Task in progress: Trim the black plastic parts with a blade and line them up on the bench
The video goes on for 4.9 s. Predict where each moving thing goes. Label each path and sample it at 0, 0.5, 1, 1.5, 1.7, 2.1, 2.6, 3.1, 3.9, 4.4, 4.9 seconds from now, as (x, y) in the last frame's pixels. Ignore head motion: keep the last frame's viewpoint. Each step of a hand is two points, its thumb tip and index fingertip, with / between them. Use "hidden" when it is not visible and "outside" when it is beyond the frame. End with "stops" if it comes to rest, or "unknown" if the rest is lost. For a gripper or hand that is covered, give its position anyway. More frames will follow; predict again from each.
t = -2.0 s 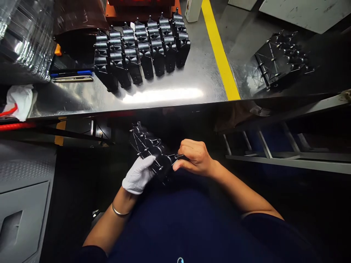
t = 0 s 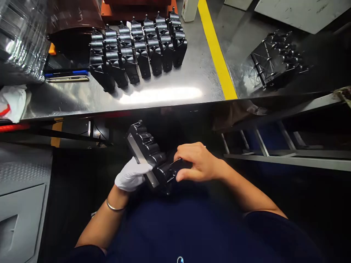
black plastic housing: (151, 157) (150, 153) (152, 153) (157, 158) (159, 159) (170, 166) (143, 149) (151, 153) (148, 152) (145, 153) (125, 152)
slim metal trimming knife: (178, 161) (176, 154) (186, 145) (196, 133) (196, 134) (191, 156) (166, 143) (170, 148) (171, 146) (180, 134) (167, 155)
left hand: (154, 165)/(157, 153) (153, 154)/(153, 142) (153, 153)/(155, 144) (152, 155)/(157, 148) (153, 156)/(158, 150) (158, 158)/(163, 150) (143, 154)/(147, 137) (146, 152)/(150, 141) (147, 156)/(148, 142) (145, 161)/(147, 146) (148, 158)/(138, 147)
right hand: (178, 174)/(181, 164) (167, 172)/(178, 160) (170, 153)/(178, 155) (174, 147)/(181, 146) (176, 150)/(185, 150) (191, 168)/(197, 171) (165, 144)/(163, 149) (173, 149)/(167, 151) (173, 149)/(168, 149) (178, 136)/(173, 139) (167, 156)/(165, 164)

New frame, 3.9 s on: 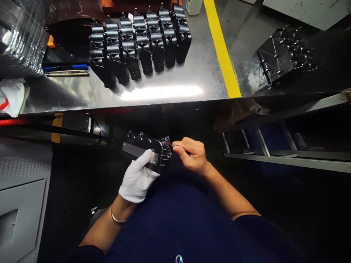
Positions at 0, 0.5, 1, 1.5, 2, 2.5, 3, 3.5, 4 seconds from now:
black plastic housing: (148, 150) (145, 151) (125, 150) (123, 151) (132, 149) (132, 149) (146, 151) (150, 151) (152, 153)
slim metal trimming knife: (172, 145) (181, 133) (168, 154) (169, 146) (189, 149) (190, 152) (200, 148) (199, 145) (199, 148)
left hand: (147, 154)/(148, 139) (145, 159)/(147, 144) (148, 157)/(138, 145) (152, 158)/(148, 155) (154, 155)/(152, 151) (154, 152)/(152, 147) (158, 154)/(158, 147) (159, 154)/(161, 149) (162, 156)/(165, 152)
right hand: (174, 148)/(169, 147) (179, 134)/(174, 137) (168, 154)/(166, 162) (169, 147)/(167, 149) (173, 147)/(173, 152) (171, 148)/(172, 152) (179, 172)/(190, 171) (174, 161)/(180, 159) (179, 170)/(190, 169)

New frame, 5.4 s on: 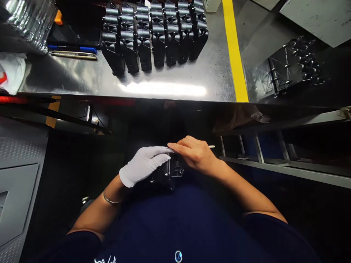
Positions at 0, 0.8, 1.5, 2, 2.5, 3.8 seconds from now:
slim metal trimming knife: (197, 148) (182, 163) (180, 160) (177, 155) (178, 161) (188, 160)
left hand: (169, 155)/(173, 153) (165, 158)/(163, 159) (165, 160)/(163, 160) (163, 154)/(160, 155) (164, 155)/(161, 157) (166, 156)/(163, 159)
right hand: (180, 150)/(169, 146) (180, 166)/(169, 155) (179, 162)/(169, 157) (178, 155)/(178, 163) (178, 162)/(179, 170) (177, 185)/(183, 173)

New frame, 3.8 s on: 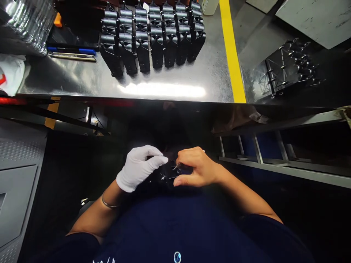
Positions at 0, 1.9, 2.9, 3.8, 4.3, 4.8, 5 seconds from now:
black plastic housing: (165, 174) (157, 157) (164, 158) (155, 143) (214, 38) (210, 23) (210, 23)
slim metal trimming knife: (186, 160) (189, 147) (190, 155) (194, 148) hidden hidden hidden
left hand: (165, 156)/(162, 159) (157, 132)/(157, 145) (159, 140)/(157, 147) (143, 120)/(150, 130) (159, 122)/(156, 120) (154, 122)/(152, 122) (176, 123)/(173, 122)
right hand: (175, 185)/(181, 173) (175, 145)/(174, 148) (179, 157)/(182, 166) (162, 171)/(167, 142) (215, 30)/(221, 31) (300, 69)/(309, 66) (279, 83)/(285, 81)

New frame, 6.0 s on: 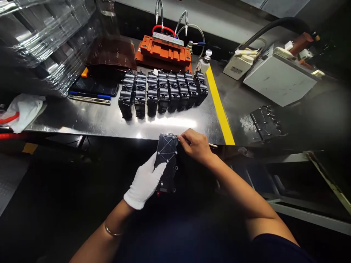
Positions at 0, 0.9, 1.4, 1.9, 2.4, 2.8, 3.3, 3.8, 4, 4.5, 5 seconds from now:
slim metal trimming knife: (196, 142) (199, 142) (199, 142) (196, 141) (199, 149) (198, 150) (198, 150) (196, 152) (196, 152) (196, 157) (196, 158)
left hand: (166, 162)/(166, 151) (164, 162)/(162, 148) stops
right hand: (179, 137)/(182, 141) (180, 137)/(182, 142) (180, 135)/(182, 140) (179, 134)/(181, 139) (180, 149)/(183, 152) (179, 148)/(182, 151) (179, 148)/(182, 151) (180, 148)/(182, 152) (181, 148)/(183, 152) (182, 150)/(182, 154) (182, 151)/(183, 156)

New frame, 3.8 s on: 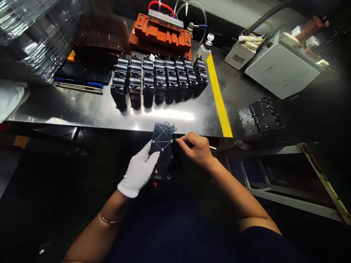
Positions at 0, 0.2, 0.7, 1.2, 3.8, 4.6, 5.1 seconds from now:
black plastic housing: (162, 150) (162, 151) (163, 150) (163, 150) (145, 167) (118, 186) (68, 194)
slim metal trimming knife: (194, 144) (194, 144) (194, 149) (193, 150) (190, 176) (163, 173) (170, 171)
left hand: (161, 152)/(157, 139) (161, 151)/(157, 138) (160, 151)/(158, 138) (160, 151)/(159, 138) (147, 179)/(143, 175) (152, 171)/(121, 162) (127, 172)/(108, 162)
right hand: (178, 140)/(180, 144) (179, 140)/(180, 144) (179, 142)/(180, 146) (179, 143)/(181, 148) (172, 181)/(173, 161) (163, 177)/(160, 175) (172, 170)/(167, 171)

